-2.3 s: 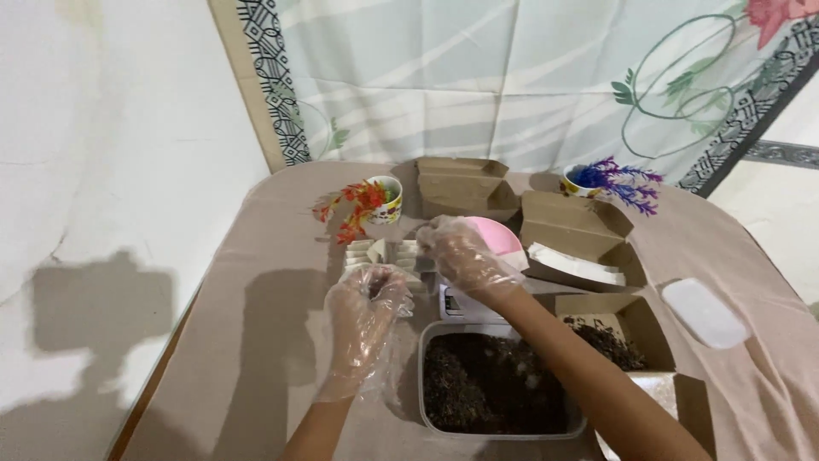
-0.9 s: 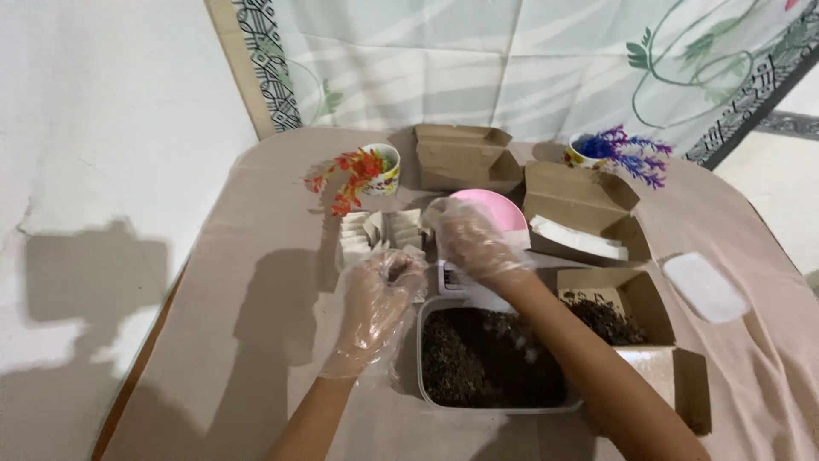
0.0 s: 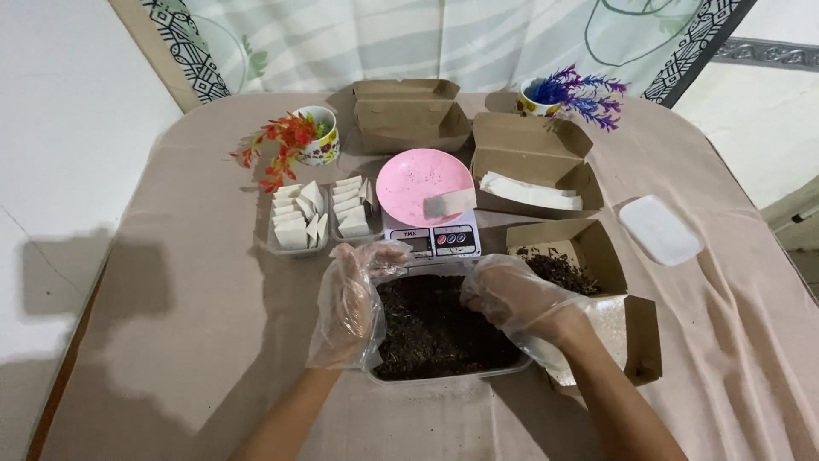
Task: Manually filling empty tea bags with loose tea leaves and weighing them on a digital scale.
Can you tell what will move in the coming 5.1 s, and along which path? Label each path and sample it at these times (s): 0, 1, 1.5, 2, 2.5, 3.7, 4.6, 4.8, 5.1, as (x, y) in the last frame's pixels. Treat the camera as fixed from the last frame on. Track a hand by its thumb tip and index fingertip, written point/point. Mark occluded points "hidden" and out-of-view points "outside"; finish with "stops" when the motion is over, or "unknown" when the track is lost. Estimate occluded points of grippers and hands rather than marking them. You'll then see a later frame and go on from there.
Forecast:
left hand: (339, 260)/(398, 256) (333, 243)/(404, 253) (333, 244)/(401, 258) (344, 244)/(401, 258) (336, 245)/(403, 254) (329, 241)/(396, 254) (332, 241)/(397, 254) (332, 243)/(395, 256) (331, 248)/(395, 256)
right hand: (486, 283)/(475, 263) (456, 294)/(455, 307) (462, 307)/(459, 309) (456, 311)/(455, 307) (444, 272)/(427, 275) (404, 320)/(388, 317) (451, 307)/(441, 304) (464, 294)/(456, 291) (563, 254)/(537, 263)

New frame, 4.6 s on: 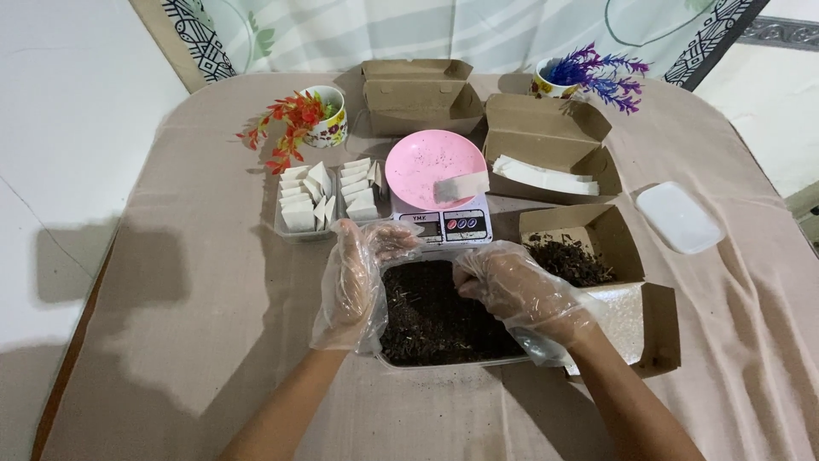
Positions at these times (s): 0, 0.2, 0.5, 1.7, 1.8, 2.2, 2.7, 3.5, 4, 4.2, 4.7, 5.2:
right hand: (462, 289)/(451, 286) (475, 276)/(467, 273) (579, 235)/(551, 245) (523, 276)/(531, 267) (472, 310)/(481, 295) (483, 283)/(482, 285) (567, 235)/(557, 244) (413, 297)/(419, 305) (556, 236)/(541, 246) (566, 253)/(555, 243) (486, 311)/(482, 311) (482, 275)/(481, 284)

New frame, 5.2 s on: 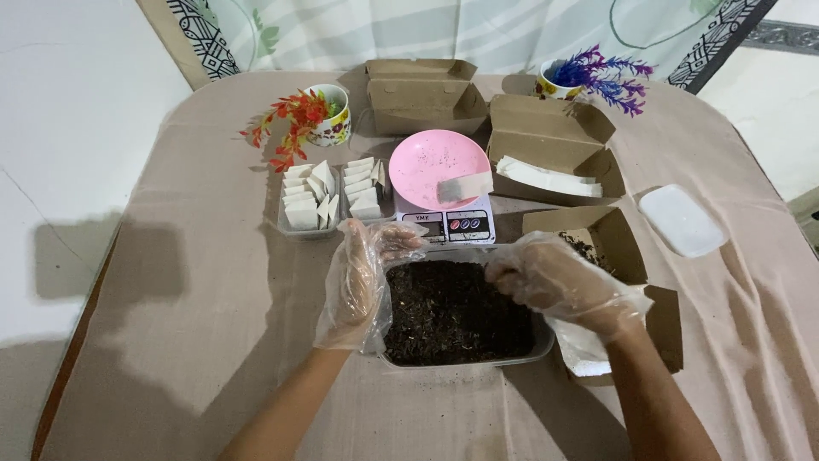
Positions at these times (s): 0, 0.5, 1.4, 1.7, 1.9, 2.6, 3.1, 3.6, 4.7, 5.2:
right hand: (488, 276)/(487, 286) (558, 251)/(553, 252) (527, 253)/(517, 255) (575, 241)/(565, 243) (508, 294)/(510, 281) (496, 315)/(499, 320) (462, 303)/(457, 308) (459, 315)/(444, 317) (547, 268)/(556, 261) (478, 293)/(475, 286)

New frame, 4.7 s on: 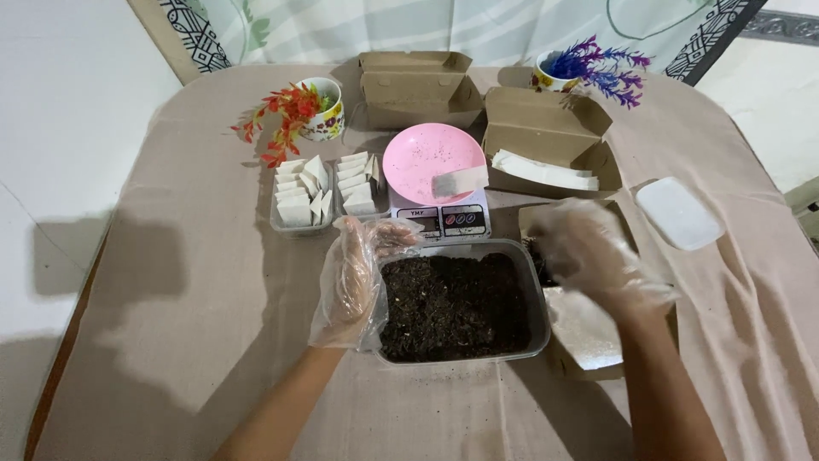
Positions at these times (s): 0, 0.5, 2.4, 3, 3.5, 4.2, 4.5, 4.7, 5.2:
left hand: (344, 209)/(402, 236) (338, 214)/(401, 234) (340, 216)/(403, 235) (351, 213)/(407, 235) (341, 217)/(405, 234) (344, 218)/(405, 235) (355, 220)/(405, 236) (358, 224)/(403, 235) (356, 215)/(401, 231)
right hand: (543, 263)/(552, 257) (474, 289)/(471, 282) (473, 314)/(463, 305) (507, 256)/(498, 258) (510, 239)/(502, 242) (461, 281)/(454, 280) (467, 320)/(464, 319) (466, 300)/(462, 313) (471, 308)/(461, 313)

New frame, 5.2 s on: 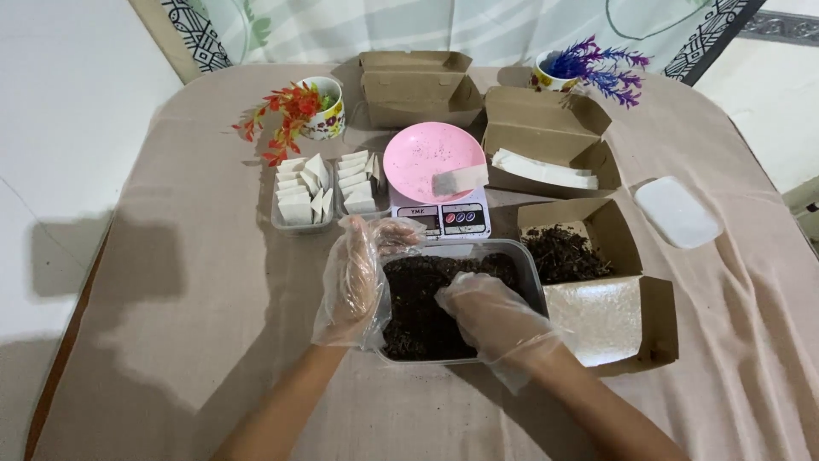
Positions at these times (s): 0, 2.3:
left hand: (357, 214)/(401, 230) (373, 230)/(403, 233)
right hand: (471, 307)/(461, 311) (445, 285)/(444, 294)

